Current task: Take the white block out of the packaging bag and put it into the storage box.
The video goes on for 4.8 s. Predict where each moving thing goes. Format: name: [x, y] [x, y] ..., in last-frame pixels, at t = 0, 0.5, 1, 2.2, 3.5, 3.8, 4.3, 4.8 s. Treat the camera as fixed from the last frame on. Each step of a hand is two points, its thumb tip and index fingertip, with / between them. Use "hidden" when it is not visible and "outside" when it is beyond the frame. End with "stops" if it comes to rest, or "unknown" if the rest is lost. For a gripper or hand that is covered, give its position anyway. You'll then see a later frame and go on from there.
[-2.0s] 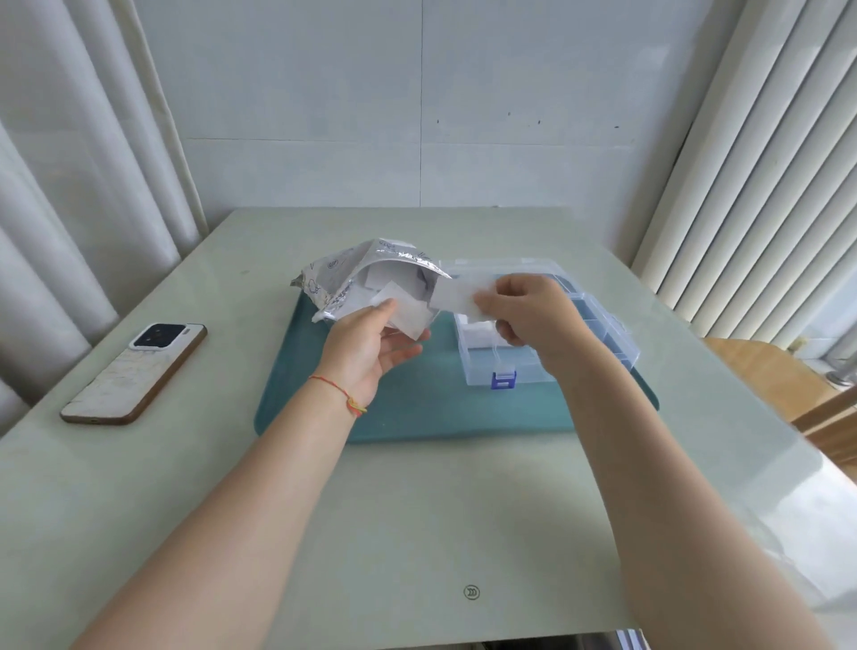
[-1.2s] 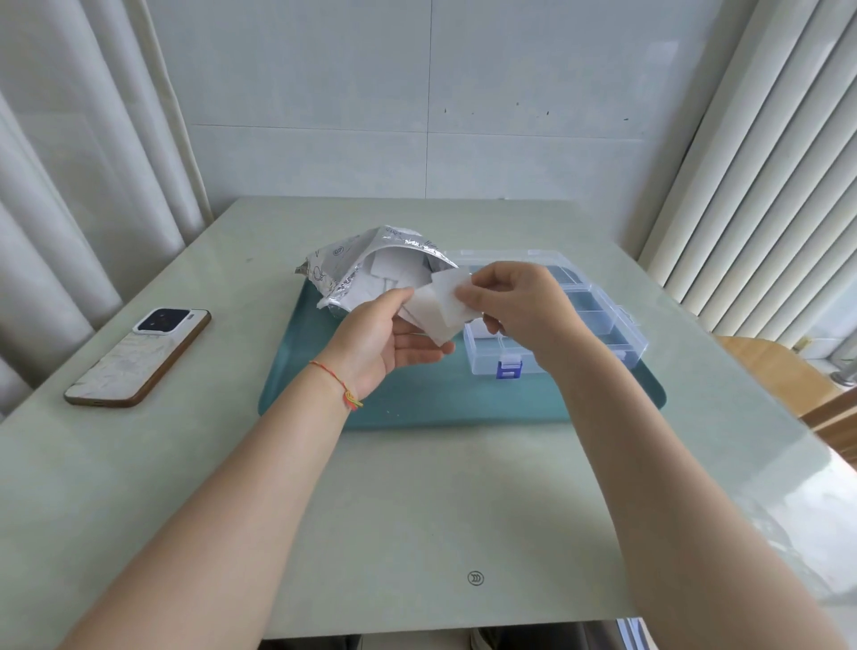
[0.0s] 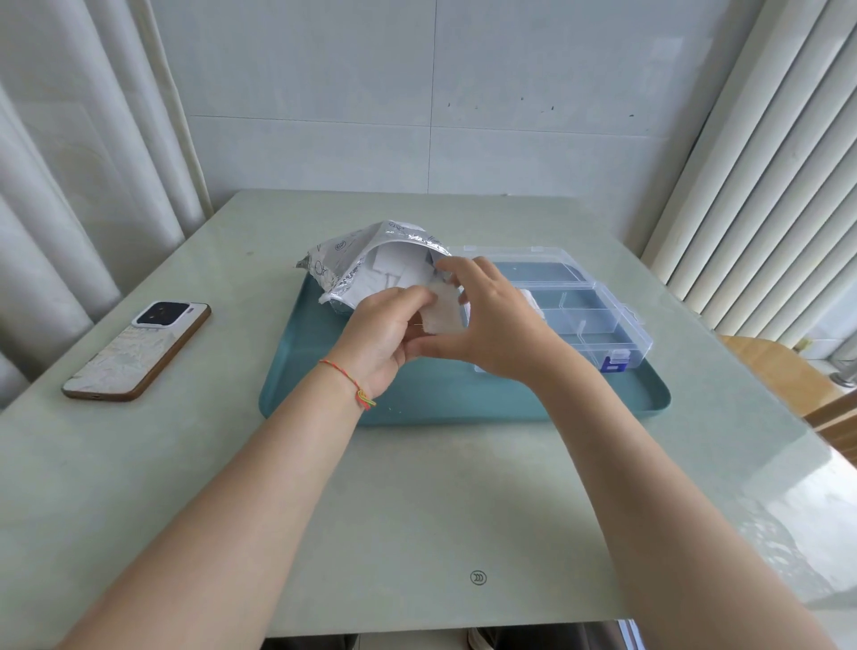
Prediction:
stack of white square pads: [442, 308] [421, 336] [420, 340] [491, 253] [542, 279] [556, 298] [550, 324] [557, 317]
left hand: [431, 300]/[444, 301] [450, 314]/[454, 308] [456, 319]/[446, 312] [540, 257]/[539, 255] [497, 264]/[520, 263] [517, 286]/[541, 297] [521, 288]/[539, 302] [409, 275]/[399, 299]
right hand: [404, 344]/[433, 268] [404, 370]/[412, 298] [407, 372]/[400, 293] [486, 304]/[483, 216] [547, 270]/[557, 263] [568, 295]/[557, 293] [560, 301]/[552, 305] [450, 289]/[451, 303]

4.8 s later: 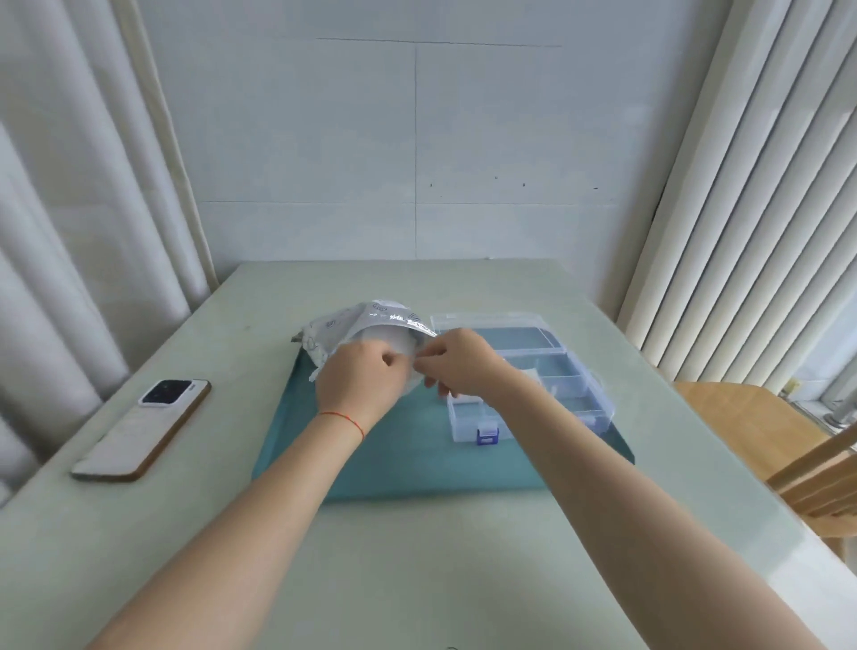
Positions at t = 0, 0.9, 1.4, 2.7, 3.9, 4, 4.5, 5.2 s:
stack of white square pads: hidden hidden [406, 371] [401, 383] [432, 356] [430, 358] [438, 386] [427, 379]
left hand: [389, 355]/[380, 377] [340, 361]/[347, 380] [388, 371]/[399, 383] [393, 394]/[398, 388] [426, 364]/[440, 359] [423, 355]/[437, 360] [428, 381]/[436, 391] [432, 386]/[433, 380]
right hand: [427, 365]/[429, 377] [388, 343]/[416, 354] [416, 357]/[416, 366] [441, 352]/[432, 363] [452, 367]/[462, 367] [450, 371]/[461, 369] [469, 371]/[462, 366] [478, 353]/[482, 348]

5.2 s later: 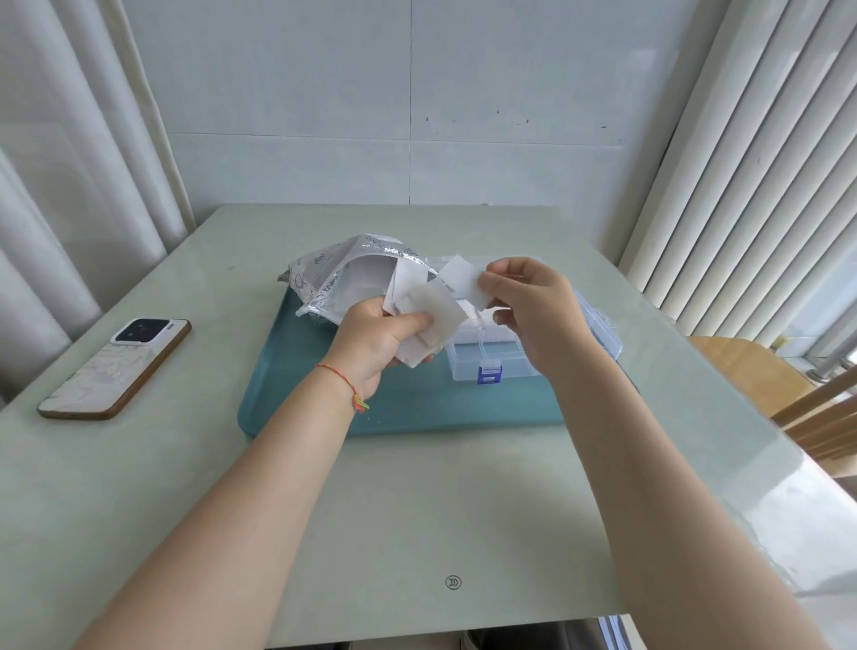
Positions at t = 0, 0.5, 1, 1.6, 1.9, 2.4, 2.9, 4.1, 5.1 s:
left hand: [432, 320]/[433, 314] [434, 317]/[437, 310] [428, 310]/[438, 311] [438, 330]/[444, 317] [437, 326]/[441, 315] [432, 319]/[438, 322] [416, 295]/[435, 304] [430, 314]/[437, 315] [405, 295]/[413, 297]
right hand: [482, 284]/[487, 278] [464, 305]/[469, 303] [456, 307]/[462, 303] [468, 296]/[473, 299] [462, 292]/[466, 299] [445, 310]/[459, 295] [448, 310]/[459, 303] [451, 305]/[457, 297] [458, 291]/[465, 283]

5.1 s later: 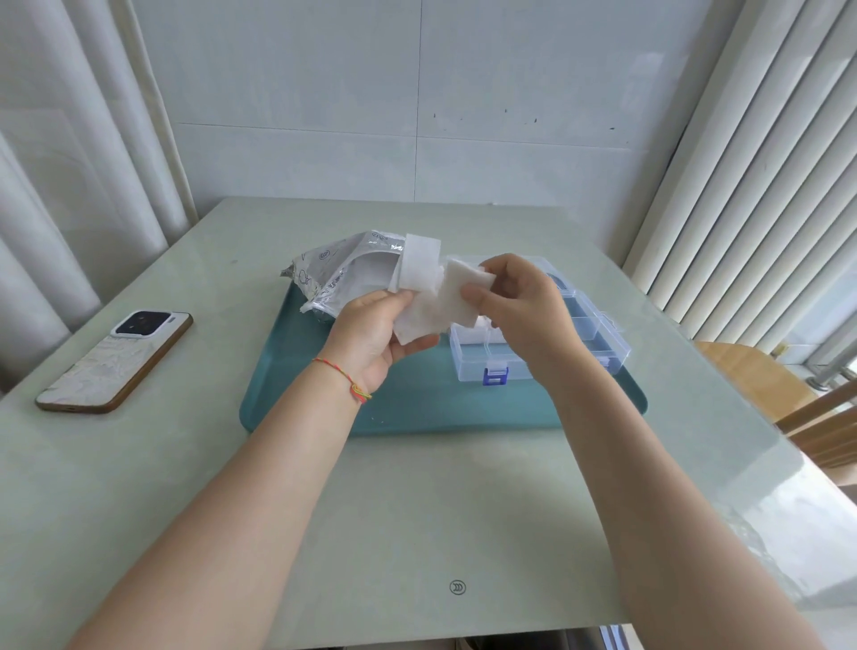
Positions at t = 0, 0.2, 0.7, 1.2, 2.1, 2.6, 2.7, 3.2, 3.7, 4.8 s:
stack of white square pads: [437, 295] [425, 286] [435, 288] [426, 299] [439, 289] [462, 280] [455, 281] [467, 304] [458, 294] [471, 308]
left hand: [412, 294]/[420, 296] [403, 283]/[416, 280] [421, 277]/[443, 277] [411, 283]/[423, 282] [417, 289]/[436, 284] [418, 296]/[425, 291] [431, 305]/[436, 303] [456, 324]/[458, 329] [443, 321]/[448, 311] [434, 319]/[442, 327]
right hand: [467, 291]/[474, 283] [459, 283]/[466, 289] [447, 300]/[459, 281] [438, 312]/[448, 305] [452, 294]/[453, 292] [487, 269]/[497, 270] [482, 268]/[490, 271] [479, 283]/[495, 282] [479, 279]/[472, 275] [476, 291]/[479, 281]

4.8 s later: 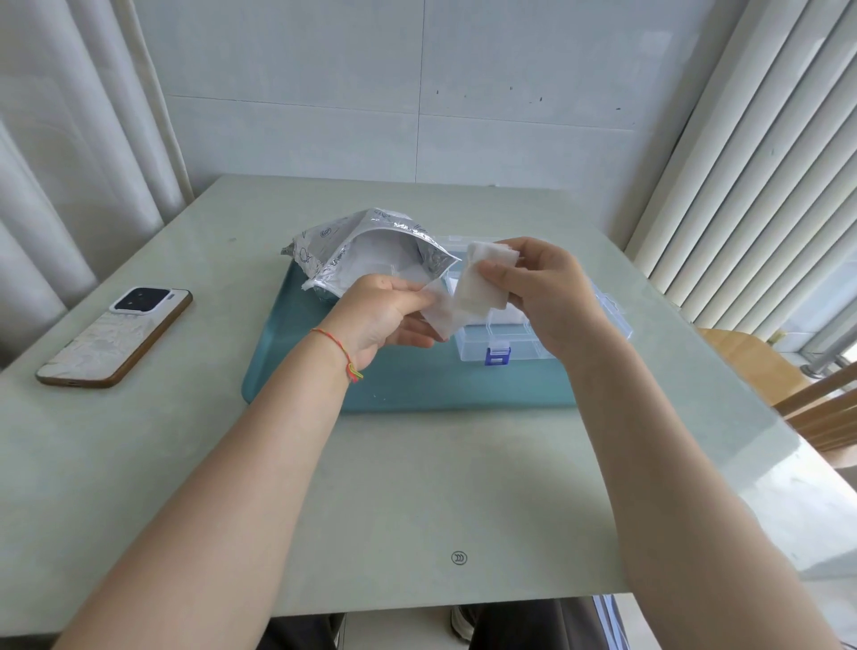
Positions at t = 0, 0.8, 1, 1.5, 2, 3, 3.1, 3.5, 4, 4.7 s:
stack of white square pads: [474, 287] [439, 281] [436, 288] [420, 324] [423, 323] [480, 245] [517, 223] [553, 273] [542, 299] [536, 293]
left hand: [436, 298]/[445, 306] [428, 276]/[440, 279] [441, 285]/[441, 285] [454, 292]/[463, 291] [463, 299]/[459, 282] [514, 269]/[524, 245] [534, 265]/[523, 245] [541, 347]/[517, 265] [534, 346]/[520, 272] [548, 327]/[519, 275]
right hand: [480, 270]/[482, 260] [410, 322]/[440, 246] [407, 344]/[426, 240] [398, 362]/[409, 239] [403, 350]/[420, 223] [486, 247]/[483, 241] [522, 219]/[521, 219] [553, 258]/[546, 259] [545, 285]/[541, 277] [533, 249]/[520, 257]

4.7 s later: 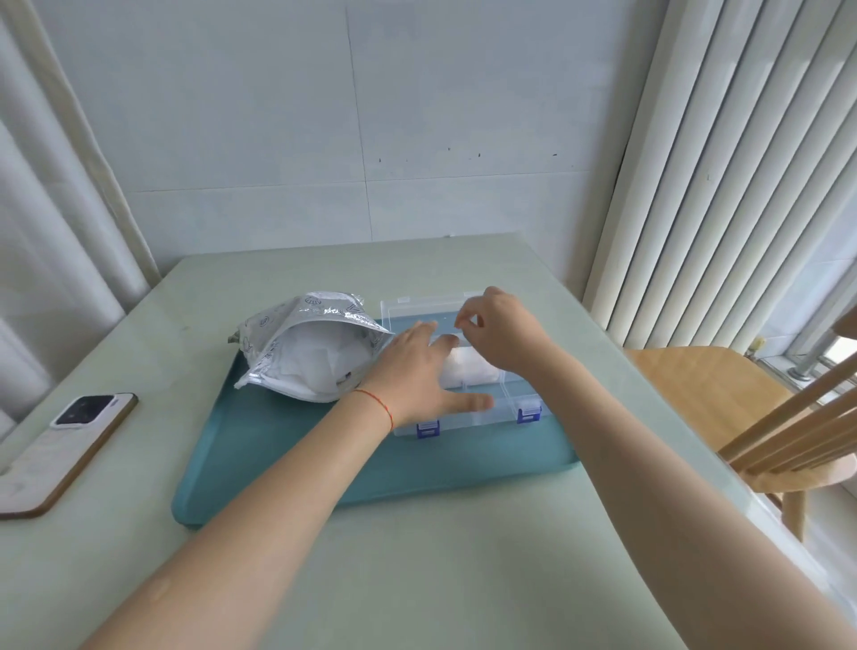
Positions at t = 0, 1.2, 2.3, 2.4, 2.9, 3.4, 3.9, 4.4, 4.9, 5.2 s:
stack of white square pads: hidden [331, 361] [348, 377] [332, 381] [305, 390] [318, 377] [371, 353] [417, 333] [410, 348] [403, 347]
left hand: [483, 398]/[457, 342] [284, 361]/[293, 379] [334, 359]/[342, 375] [321, 363]/[328, 372] [298, 363]/[296, 356] [296, 391]/[302, 362] [356, 333]/[364, 324] [396, 313]/[402, 309] [419, 340]/[439, 317] [419, 324]/[430, 310]
right hand: [465, 316]/[456, 324] [354, 363]/[364, 367] [340, 360]/[341, 341] [306, 377]/[329, 331] [321, 371]/[312, 346] [370, 334]/[370, 342] [390, 342]/[407, 347] [434, 319]/[427, 315] [412, 364]/[402, 304] [396, 374]/[396, 319]

